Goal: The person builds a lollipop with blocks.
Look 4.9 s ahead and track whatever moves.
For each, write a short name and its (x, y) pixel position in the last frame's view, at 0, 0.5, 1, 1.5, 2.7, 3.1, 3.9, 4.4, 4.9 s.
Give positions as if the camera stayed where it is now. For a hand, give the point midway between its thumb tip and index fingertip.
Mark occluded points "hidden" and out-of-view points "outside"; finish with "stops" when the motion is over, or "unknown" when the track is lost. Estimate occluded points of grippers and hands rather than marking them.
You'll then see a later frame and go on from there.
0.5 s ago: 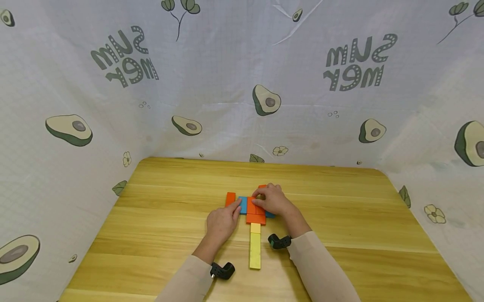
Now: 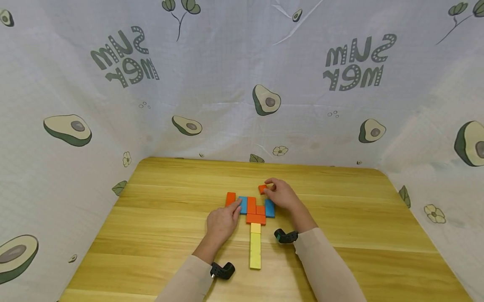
small orange square block: (262, 190) (263, 190) (261, 196) (262, 195) (260, 201) stops
right hand: (273, 188) (274, 190) (272, 196) (272, 198) (270, 203) (270, 204) (278, 206) stops

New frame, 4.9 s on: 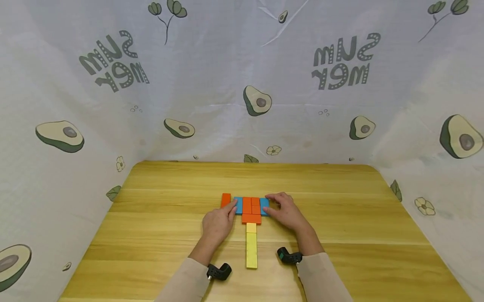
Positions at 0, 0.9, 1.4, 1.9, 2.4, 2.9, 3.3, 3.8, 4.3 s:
orange rectangular block: (225, 200) (225, 201) (225, 200) (224, 199) (237, 191) (249, 192) stops
left hand: (245, 206) (233, 201) (229, 206) (228, 207) (241, 195) (250, 190) stops

